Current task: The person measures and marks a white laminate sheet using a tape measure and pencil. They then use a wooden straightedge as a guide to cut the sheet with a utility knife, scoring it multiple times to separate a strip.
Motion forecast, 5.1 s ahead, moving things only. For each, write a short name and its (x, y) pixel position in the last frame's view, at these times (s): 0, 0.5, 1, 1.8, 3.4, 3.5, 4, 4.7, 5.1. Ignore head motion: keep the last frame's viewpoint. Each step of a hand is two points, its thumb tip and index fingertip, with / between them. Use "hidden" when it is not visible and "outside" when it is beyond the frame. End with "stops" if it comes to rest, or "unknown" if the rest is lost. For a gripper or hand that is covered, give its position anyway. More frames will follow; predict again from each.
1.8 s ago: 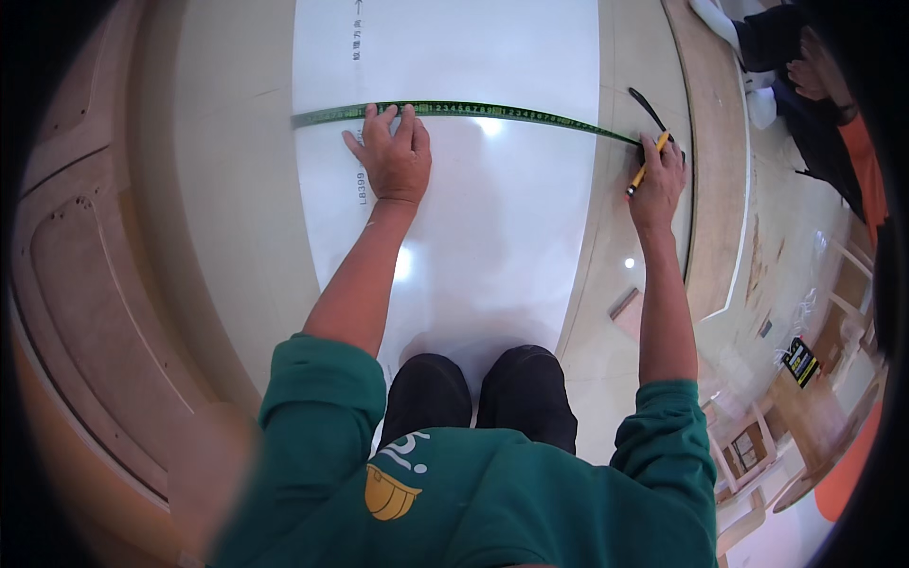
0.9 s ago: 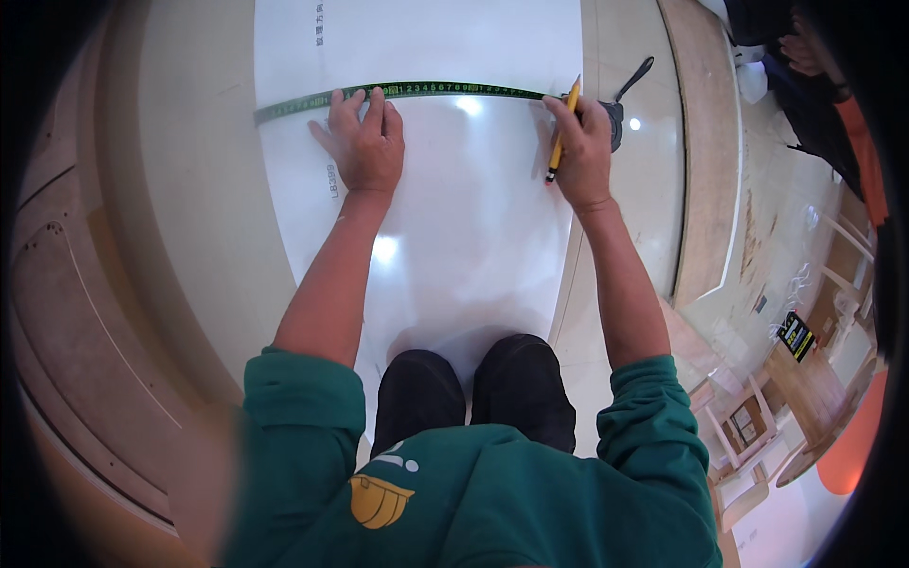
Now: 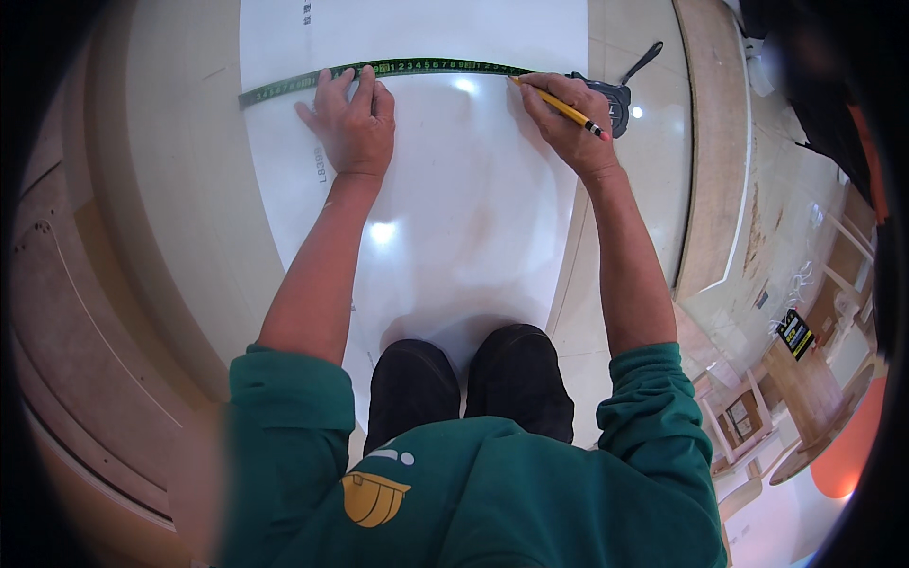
tape measure with black case and green blade: (609, 108) (609, 107) (609, 106) (611, 107) outside hidden hidden hidden hidden
yellow pencil: (562, 108) (555, 109) (555, 106) (557, 107) outside outside outside hidden hidden
right hand: (527, 93)/(525, 82) (521, 96)/(520, 84) (521, 93)/(520, 83) (520, 91)/(522, 85) outside outside outside unknown

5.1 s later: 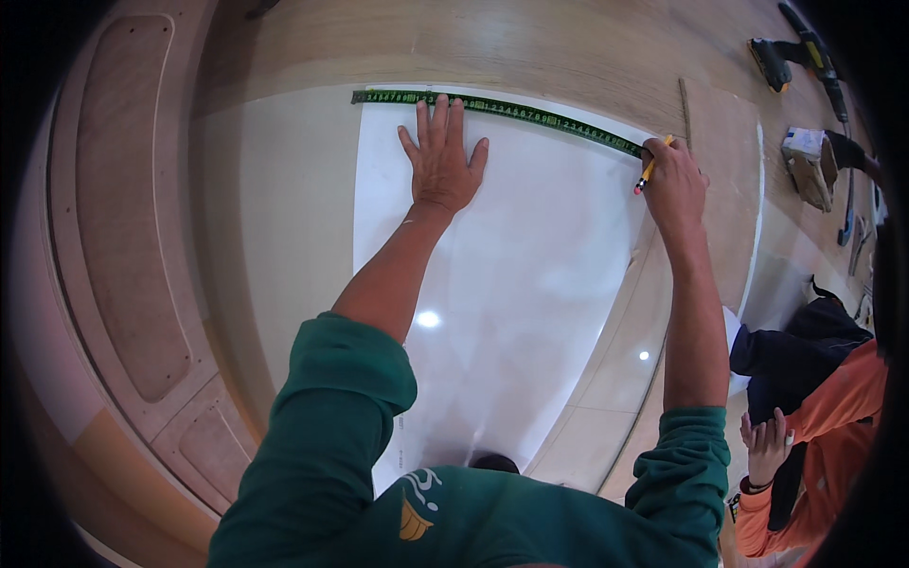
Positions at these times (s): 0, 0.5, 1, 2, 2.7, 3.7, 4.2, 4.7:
yellow pencil: (653, 165) (658, 163) (649, 174) (643, 169) (643, 162) (636, 164) stops
right hand: (651, 157)/(648, 153) (657, 154)/(656, 146) (650, 162)/(650, 153) (620, 144)/(621, 140) (614, 145)/(615, 140) (609, 147)/(610, 138) stops

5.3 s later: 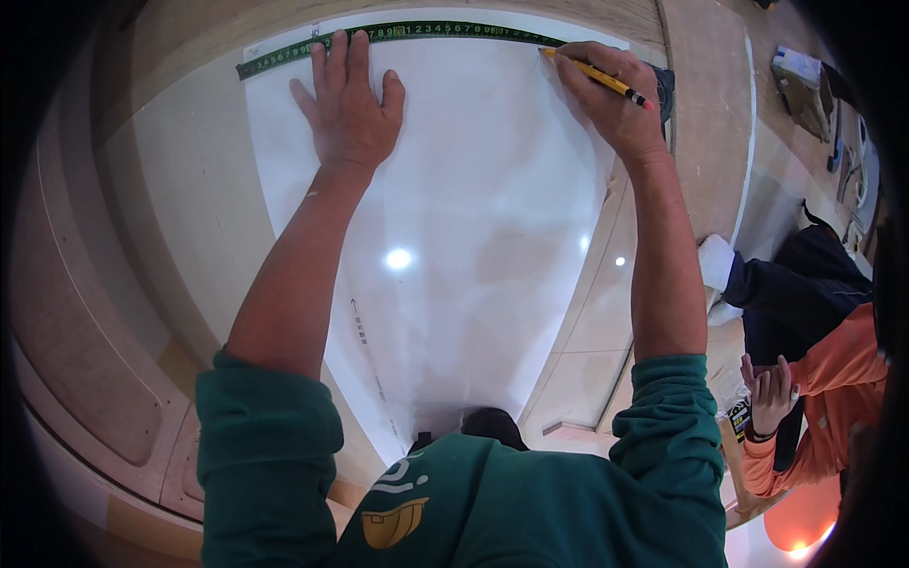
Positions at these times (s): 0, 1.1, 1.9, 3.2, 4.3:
tape measure with black case and green blade: hidden (628, 78) (633, 82) (616, 139) (580, 299)
yellow pencil: (599, 77) (656, 90) (611, 83) (616, 151) (575, 306)
right hand: (560, 62)/(564, 56) (630, 49)/(631, 31) (594, 64)/(598, 37) (602, 136)/(631, 109) (567, 287)/(598, 288)

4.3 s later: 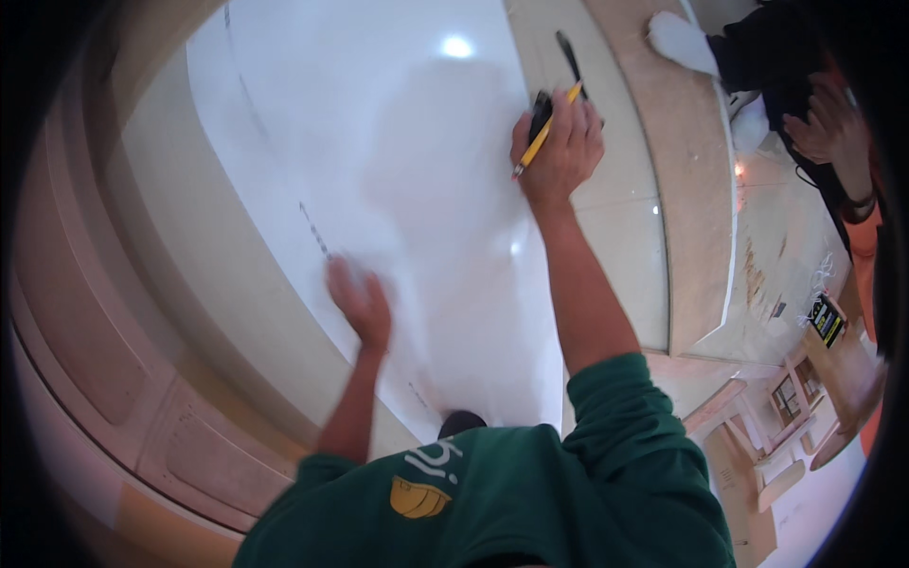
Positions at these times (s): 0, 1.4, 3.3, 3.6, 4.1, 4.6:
tape measure with black case and green blade: (545, 116) (569, 391) (612, 439) stops
yellow pencil: (547, 131) (571, 396) (582, 464) stops
left hand: (369, 269)/(337, 253) (419, 305)/(387, 291) outside outside (510, 478)/(500, 470) (509, 477)/(501, 470)
right hand: (528, 115)/(556, 91) (562, 381)/(580, 383) (567, 469)/(579, 462) (571, 466)/(585, 458) stops

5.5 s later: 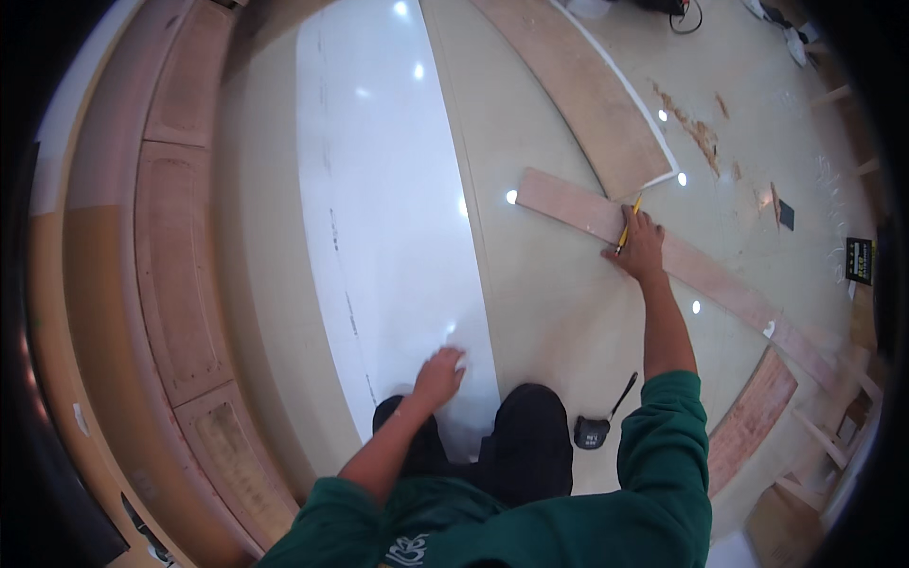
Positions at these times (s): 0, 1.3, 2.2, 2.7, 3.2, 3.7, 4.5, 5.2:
yellow pencil: (628, 226) (662, 170) (571, 221) (578, 226) (575, 229) (576, 226) (499, 290) (515, 277)
white laminate sheet: (393, 241) (393, 241) (393, 241) (393, 241) (390, 228) (393, 220) (388, 223) (396, 246)
wide plywood board with white edge: (582, 82) (582, 76) (515, 107) (517, 144) (502, 125) (505, 113) hidden hidden
long narrow pinkish plywood strip: (696, 270) (692, 306) stops
left hand: (462, 369)/(462, 351) (478, 286)/(483, 264) (469, 285)/(486, 255) (469, 275)/(463, 259) (466, 287)/(486, 264) (472, 287)/(480, 265) (459, 300)/(472, 286) (410, 414)/(394, 398)
right hand: (610, 248)/(626, 206) (633, 180)/(674, 163) (537, 228)/(575, 215) (545, 234)/(581, 215) (545, 237)/(579, 215) (550, 232)/(578, 213) (482, 306)/(491, 284) (493, 293)/(503, 277)

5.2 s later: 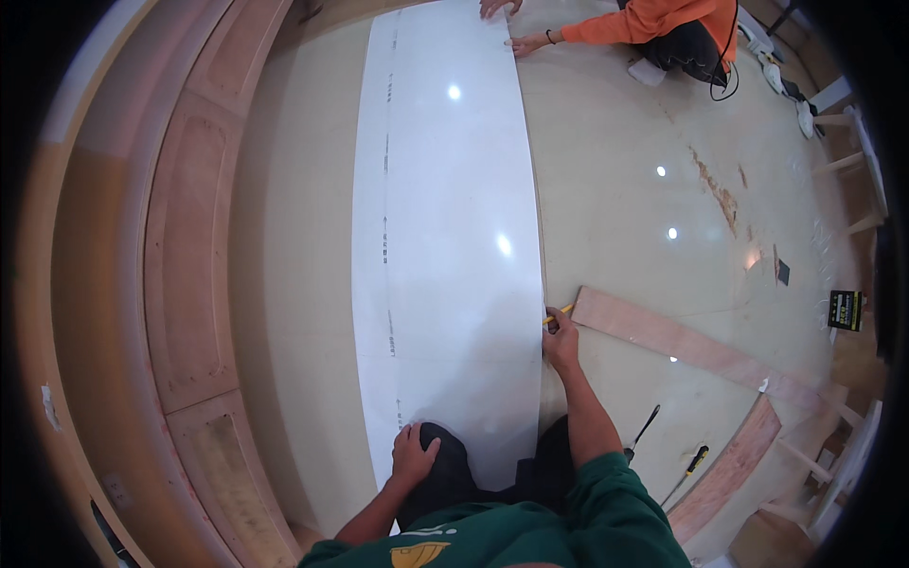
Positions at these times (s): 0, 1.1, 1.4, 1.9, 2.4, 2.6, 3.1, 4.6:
yellow pencil: (560, 314) (556, 313) (553, 329) (554, 337) (542, 340) stops
white laminate sheet: (447, 256) (447, 256) (447, 256) (447, 256) (448, 244) (439, 243) (429, 245) (438, 231)
wide plywood board with white edge: hidden hidden hidden hidden (532, 234) (515, 225) (511, 238) hidden
left hand: (438, 443)/(418, 425) (448, 332)/(433, 308) (447, 365)/(435, 339) (446, 396)/(435, 376) (541, 263)/(534, 225) (516, 258)/(519, 222) (516, 262)/(510, 221) (514, 270)/(513, 235)
right hand: (537, 327)/(547, 312) (539, 324)/(547, 316) (538, 336)/(546, 329) (536, 345)/(545, 338) (523, 348)/(534, 341) stops

